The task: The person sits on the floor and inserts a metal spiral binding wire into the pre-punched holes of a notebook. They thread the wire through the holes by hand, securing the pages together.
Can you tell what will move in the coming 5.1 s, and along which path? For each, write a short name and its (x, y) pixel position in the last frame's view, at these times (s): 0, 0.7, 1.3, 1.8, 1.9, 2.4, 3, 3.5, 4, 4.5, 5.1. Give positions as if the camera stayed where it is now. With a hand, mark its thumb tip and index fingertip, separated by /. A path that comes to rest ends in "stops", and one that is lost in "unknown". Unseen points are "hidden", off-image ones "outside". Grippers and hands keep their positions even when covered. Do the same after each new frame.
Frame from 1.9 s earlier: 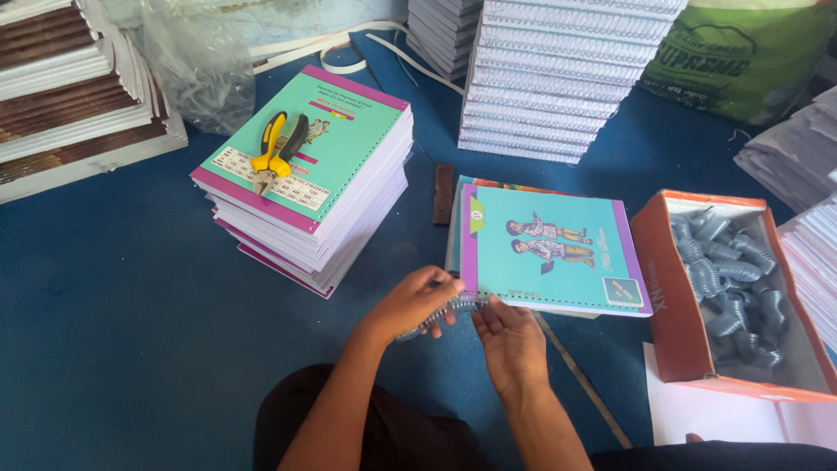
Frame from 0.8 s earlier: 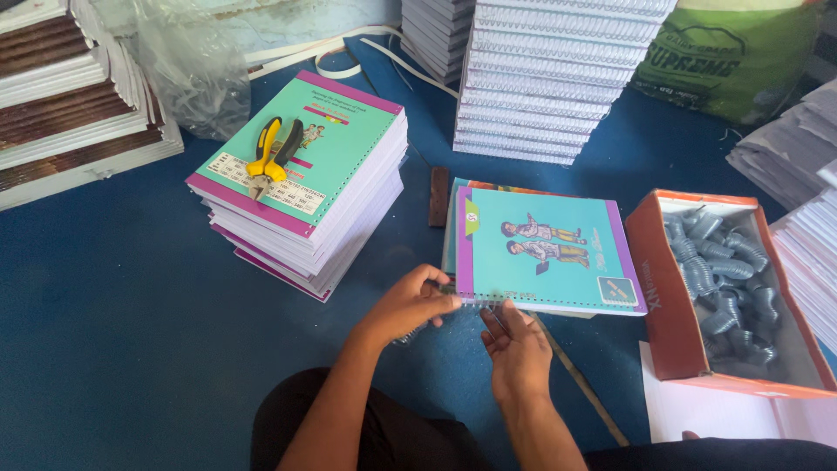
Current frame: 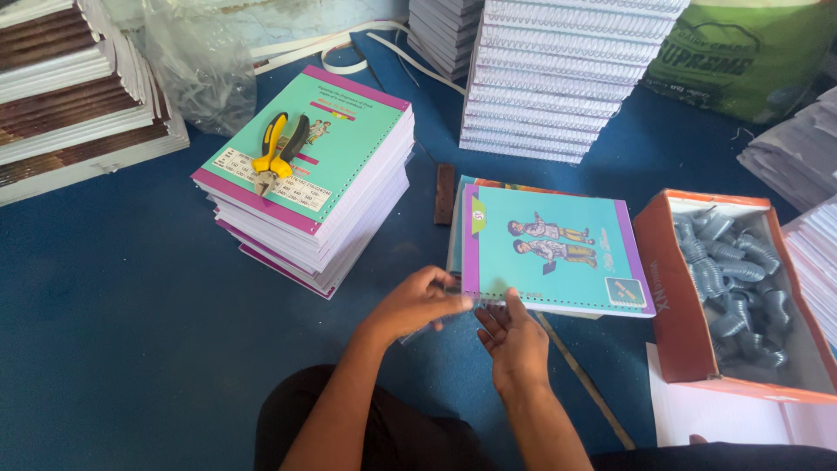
left hand: (467, 305)/(451, 291) (460, 283)/(454, 290) (464, 319)/(447, 278) (466, 319)/(453, 290) (467, 315)/(453, 291) (466, 322)/(455, 281) (466, 312)/(456, 286) (471, 314)/(460, 280) (462, 308)/(452, 281) (458, 308)/(450, 283) (463, 296)/(456, 291)
right hand: (514, 293)/(498, 295) (509, 294)/(503, 285) (492, 296)/(494, 296) (501, 300)/(492, 306) (514, 305)/(506, 306) (521, 295)/(510, 301) (521, 289)/(505, 304) (522, 289)/(504, 307) (514, 292)/(503, 297) (505, 292)/(493, 300) (525, 308)/(516, 306)

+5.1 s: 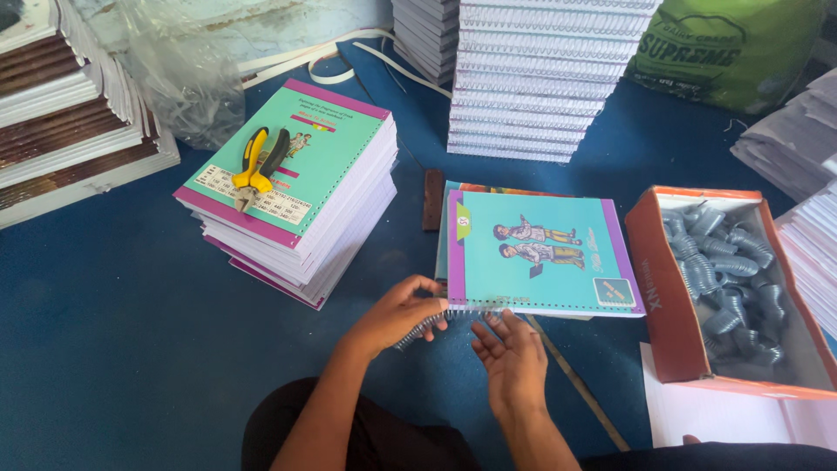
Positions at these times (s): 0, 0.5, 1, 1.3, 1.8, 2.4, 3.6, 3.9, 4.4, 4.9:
left hand: (448, 303)/(444, 297) (451, 309)/(444, 300) (451, 317)/(443, 290) (453, 305)/(442, 297) (452, 319)/(442, 287) (451, 312)/(440, 286) (455, 325)/(445, 292) (447, 296)/(442, 301) stops
right hand: (511, 312)/(504, 310) (515, 308)/(506, 308) (518, 295)/(500, 316) (503, 293)/(497, 297) (493, 299)/(492, 305) (496, 301)/(487, 302) (530, 302)/(510, 307) (521, 296)/(505, 301) (491, 307)/(492, 295) (499, 299)/(489, 300)

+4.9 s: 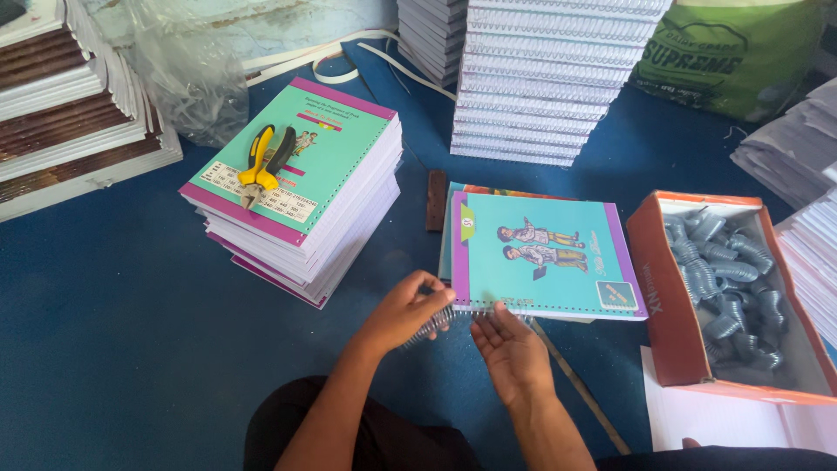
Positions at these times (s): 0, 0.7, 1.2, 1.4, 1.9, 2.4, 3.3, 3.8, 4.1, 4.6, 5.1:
left hand: (452, 296)/(445, 293) (455, 304)/(446, 296) (456, 314)/(448, 289) (459, 307)/(448, 296) (458, 307)/(446, 297) (459, 312)/(445, 292) (463, 322)/(451, 291) (460, 323)/(449, 289) (457, 310)/(445, 288) (454, 318)/(445, 286) (459, 309)/(444, 286)
right hand: (503, 300)/(492, 300) (536, 317)/(529, 315) (535, 297)/(515, 314) (538, 293)/(512, 311) (534, 298)/(514, 305) (511, 297)/(505, 296) (507, 302)/(502, 310) (518, 302)/(508, 306) (532, 320)/(528, 315) (535, 313)/(532, 316) (537, 298)/(515, 307)

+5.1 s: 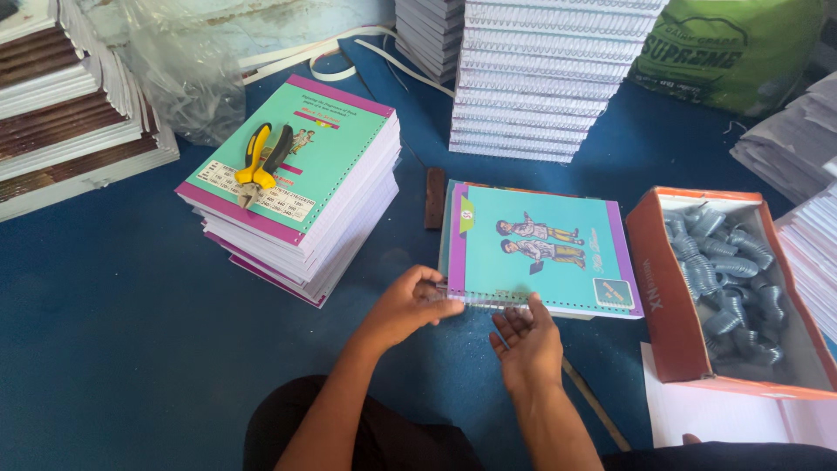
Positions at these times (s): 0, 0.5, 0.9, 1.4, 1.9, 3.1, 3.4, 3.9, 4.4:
left hand: (458, 306)/(443, 283) (455, 307)/(443, 275) (456, 312)/(440, 272) (454, 312)/(443, 272) (454, 309)/(440, 280) (448, 282)/(426, 262) (480, 313)/(482, 326) (477, 292)/(477, 292) (482, 298)/(481, 291)
right hand: (537, 295)/(514, 304) (537, 293)/(514, 305) (511, 292)/(501, 303) (505, 292)/(498, 298) (505, 298)/(494, 298) (545, 301)/(528, 299) (550, 300)/(529, 295) (546, 290)/(524, 300) (531, 295)/(522, 305)

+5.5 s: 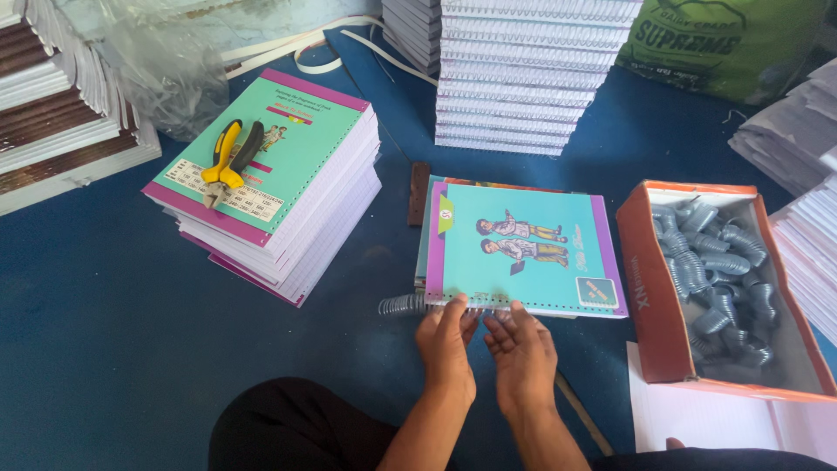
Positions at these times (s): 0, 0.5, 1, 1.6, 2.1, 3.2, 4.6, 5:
right hand: (520, 307)/(516, 313) (527, 312)/(525, 320) (534, 293)/(511, 313) (525, 300)/(507, 298) (503, 310)/(500, 296) (526, 320)/(521, 318) (521, 297)/(505, 298) (513, 292)/(499, 304)

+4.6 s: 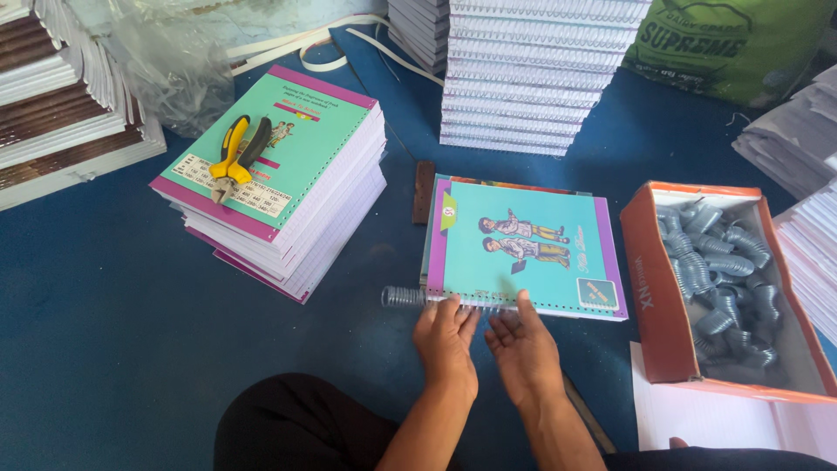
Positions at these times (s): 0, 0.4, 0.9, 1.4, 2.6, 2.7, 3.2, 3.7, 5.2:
right hand: (524, 297)/(507, 298) (516, 292)/(502, 304) (512, 298)/(501, 296) (509, 304)/(505, 309) (519, 306)/(516, 291) (520, 304)/(514, 297) (516, 301)/(510, 301) (510, 301)/(504, 309) (548, 310)/(533, 312)

